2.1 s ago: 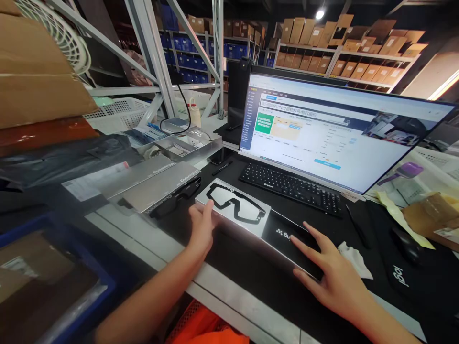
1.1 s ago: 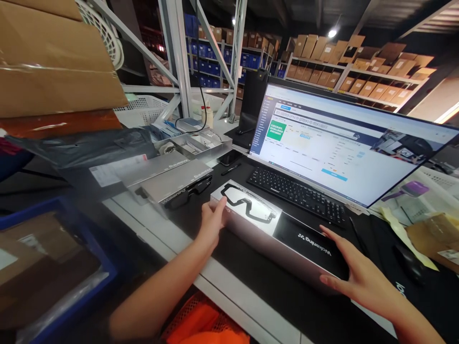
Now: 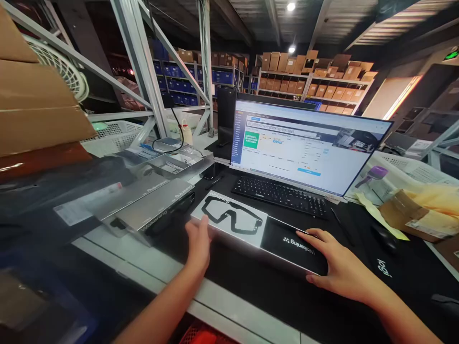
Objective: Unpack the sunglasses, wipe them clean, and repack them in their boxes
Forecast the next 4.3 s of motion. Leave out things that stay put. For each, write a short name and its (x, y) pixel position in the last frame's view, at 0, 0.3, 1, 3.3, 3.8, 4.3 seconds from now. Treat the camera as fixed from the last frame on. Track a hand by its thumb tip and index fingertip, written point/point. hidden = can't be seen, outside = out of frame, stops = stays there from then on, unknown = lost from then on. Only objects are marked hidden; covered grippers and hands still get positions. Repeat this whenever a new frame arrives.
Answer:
silver sunglasses box sleeve: (231, 220) (231, 220) (228, 216) (263, 240) (272, 240) (272, 240)
inner tray with black Wakening case: (293, 248) (290, 245) (284, 236) hidden hidden hidden
right hand: (311, 273)/(298, 233) (302, 267)/(294, 232) (294, 256)/(288, 222) (372, 234)/(371, 226) (373, 234)/(372, 228) unknown

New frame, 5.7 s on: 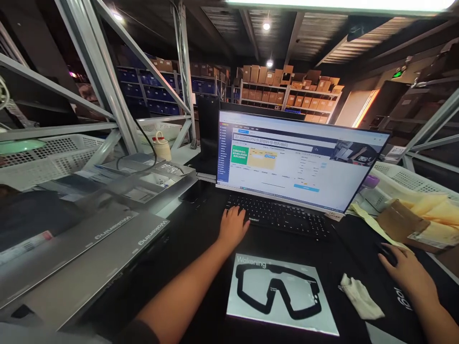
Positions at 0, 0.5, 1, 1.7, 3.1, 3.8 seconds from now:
left hand: (247, 221)/(246, 212) (247, 221)/(246, 212) (247, 221)/(245, 212) (246, 216)/(244, 210) (234, 210)/(231, 207) (242, 217)/(247, 212)

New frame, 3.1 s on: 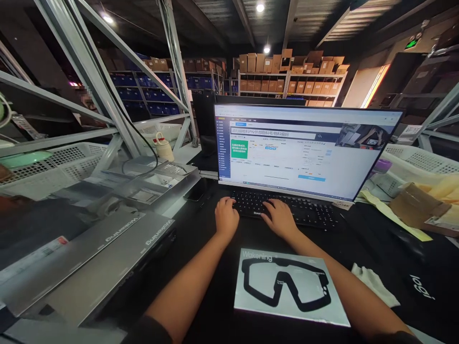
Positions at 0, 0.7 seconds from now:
left hand: (238, 206)/(235, 202) (247, 212)/(251, 207)
right hand: (264, 214)/(264, 203) (271, 207)/(268, 199)

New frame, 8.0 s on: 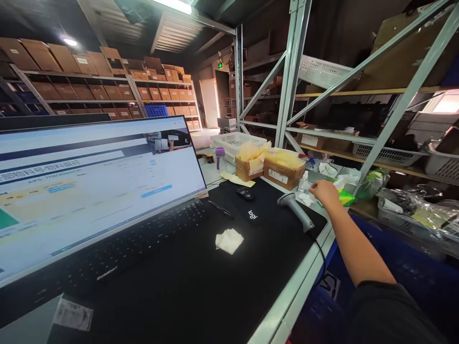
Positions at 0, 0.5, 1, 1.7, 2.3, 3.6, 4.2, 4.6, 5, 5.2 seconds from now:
silver inner box tray: hidden hidden hidden hidden hidden (205, 293) (209, 287) (221, 281) (208, 300) (209, 294)
right hand: (309, 182)/(312, 179) (284, 187)/(287, 186) outside/(130, 301) (165, 326)/(150, 288) outside (213, 343)/(182, 280) (220, 318)/(195, 274) (230, 298)/(208, 263) (224, 313)/(201, 276) (226, 300)/(204, 266)

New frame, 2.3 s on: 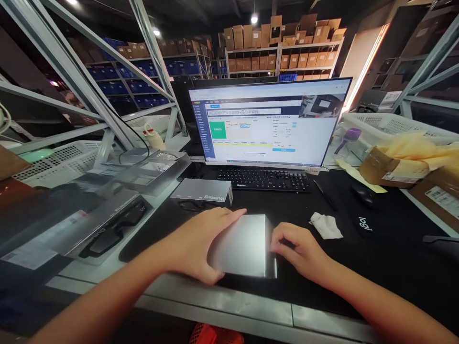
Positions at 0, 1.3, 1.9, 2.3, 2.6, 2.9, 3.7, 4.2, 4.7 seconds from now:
silver sunglasses box sleeve: (240, 246) (252, 247) (247, 247) (249, 252) (226, 256) (221, 251) (166, 242) (177, 224) (152, 234)
silver inner box tray: hidden (299, 240) (302, 240) (312, 245) (297, 246) (297, 243) (284, 219) (289, 208) hidden
left hand: (219, 271)/(245, 213) (219, 269)/(217, 225) (210, 277)/(212, 228) (207, 282)/(213, 231) (185, 289)/(194, 235) (179, 281)/(188, 230) (122, 275)/(120, 220) (176, 236)/(171, 188) (141, 243)/(138, 218)
right hand: (271, 244)/(274, 251) (295, 273)/(285, 218) (303, 266)/(293, 223) (313, 262)/(305, 224) (305, 266)/(296, 227) (309, 260)/(300, 223) (300, 232)/(305, 207) (303, 224)/(310, 199) unknown

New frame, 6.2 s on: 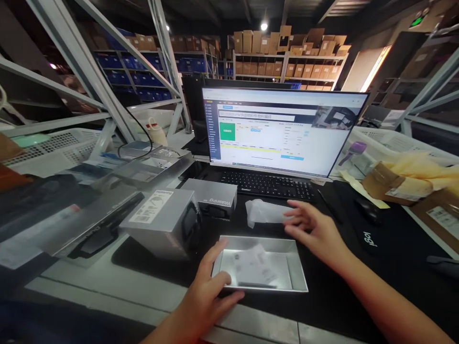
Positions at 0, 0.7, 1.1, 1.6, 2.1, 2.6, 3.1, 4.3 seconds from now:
silver inner box tray: (261, 265) (271, 242) (276, 207) (279, 204) stops
black Wakening sunglasses case: (271, 226) (312, 209) (344, 235) (270, 260) (285, 258) (236, 226) (255, 229) (273, 207)
translucent white wrapper: (268, 211) (314, 186) (374, 201) (291, 230) (288, 234) (285, 236) (289, 276) (263, 270)
left hand: (233, 286)/(226, 288) (244, 257)/(239, 264) (265, 221)/(261, 222) (231, 260)/(241, 256) (271, 280)/(284, 234) (224, 229)/(242, 223) (253, 243)/(251, 217) (276, 231)/(255, 194)
right hand: (286, 230)/(285, 204) (323, 214)/(318, 195) (372, 239)/(344, 208) (296, 277)/(282, 248) unknown

